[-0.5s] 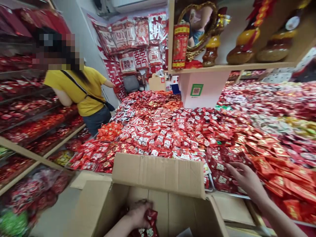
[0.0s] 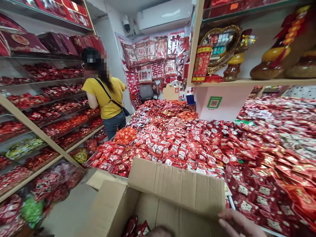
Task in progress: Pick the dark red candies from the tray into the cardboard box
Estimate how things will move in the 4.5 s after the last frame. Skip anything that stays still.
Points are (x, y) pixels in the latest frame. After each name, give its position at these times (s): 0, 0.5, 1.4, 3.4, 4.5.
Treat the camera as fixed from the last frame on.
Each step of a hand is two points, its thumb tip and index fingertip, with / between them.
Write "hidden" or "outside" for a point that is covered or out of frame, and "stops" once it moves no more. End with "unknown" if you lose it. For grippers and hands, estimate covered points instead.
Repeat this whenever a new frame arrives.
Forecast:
dark red candy packet: (169, 225) (181, 217) (194, 217) (268, 194) hidden
dark red candy packet: hidden hidden (179, 229) (192, 216) (274, 184)

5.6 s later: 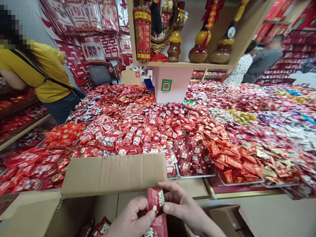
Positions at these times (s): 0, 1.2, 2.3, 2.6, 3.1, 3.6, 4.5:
dark red candy packet: (156, 199) (183, 153) hidden hidden hidden hidden hidden
dark red candy packet: (158, 227) (142, 220) (142, 207) (144, 201) (157, 206) (199, 150) hidden
dark red candy packet: hidden hidden outside outside (145, 210) (137, 219) (144, 208)
left hand: (157, 212)/(164, 218) (138, 201)/(136, 214) (137, 194)/(141, 190) (141, 199)/(139, 199) (159, 206)/(156, 202) (148, 193)/(147, 197) (138, 194)/(135, 192)
right hand: (164, 209)/(160, 185) (187, 152)/(185, 151) (156, 211)/(149, 213) (154, 203)/(151, 199) (155, 193)/(155, 195) (200, 147)/(202, 148) (179, 168)/(178, 165)

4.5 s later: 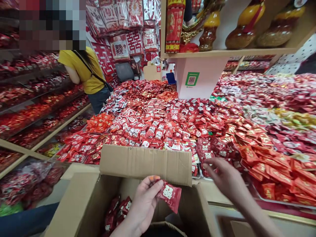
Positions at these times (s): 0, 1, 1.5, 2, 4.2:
dark red candy packet: (169, 195) (174, 209) (241, 160) hidden hidden
left hand: (164, 181)/(160, 179) (177, 186)/(178, 190) unknown
right hand: (205, 165)/(203, 163) (181, 216)/(172, 201) (245, 157)/(248, 161) (237, 167)/(241, 174) (234, 183)/(239, 183)

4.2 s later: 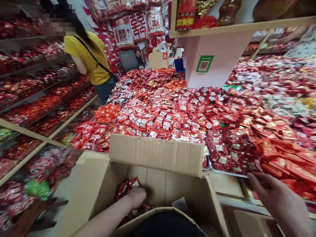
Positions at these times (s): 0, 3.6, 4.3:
dark red candy packet: hidden (197, 181) (208, 168)
dark red candy packet: hidden (184, 193) (197, 198)
left hand: (144, 188)/(144, 186) (195, 176)/(192, 170) (206, 181)/(201, 171)
right hand: (246, 176)/(251, 176) (227, 163)/(221, 156) (218, 174)/(216, 178)

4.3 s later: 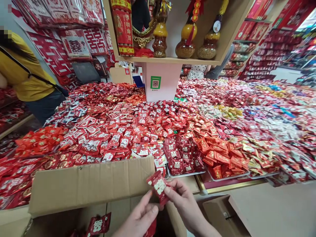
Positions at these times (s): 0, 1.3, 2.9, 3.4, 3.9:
dark red candy packet: (159, 186) (190, 157) hidden hidden hidden
dark red candy packet: (151, 228) (134, 219) (180, 139) (185, 142) hidden
left hand: (156, 204)/(158, 190) (134, 214)/(139, 191) unknown
right hand: (165, 191)/(167, 195) (191, 155)/(193, 150) (180, 137)/(183, 141) (188, 140)/(189, 141) (165, 187)/(164, 185)

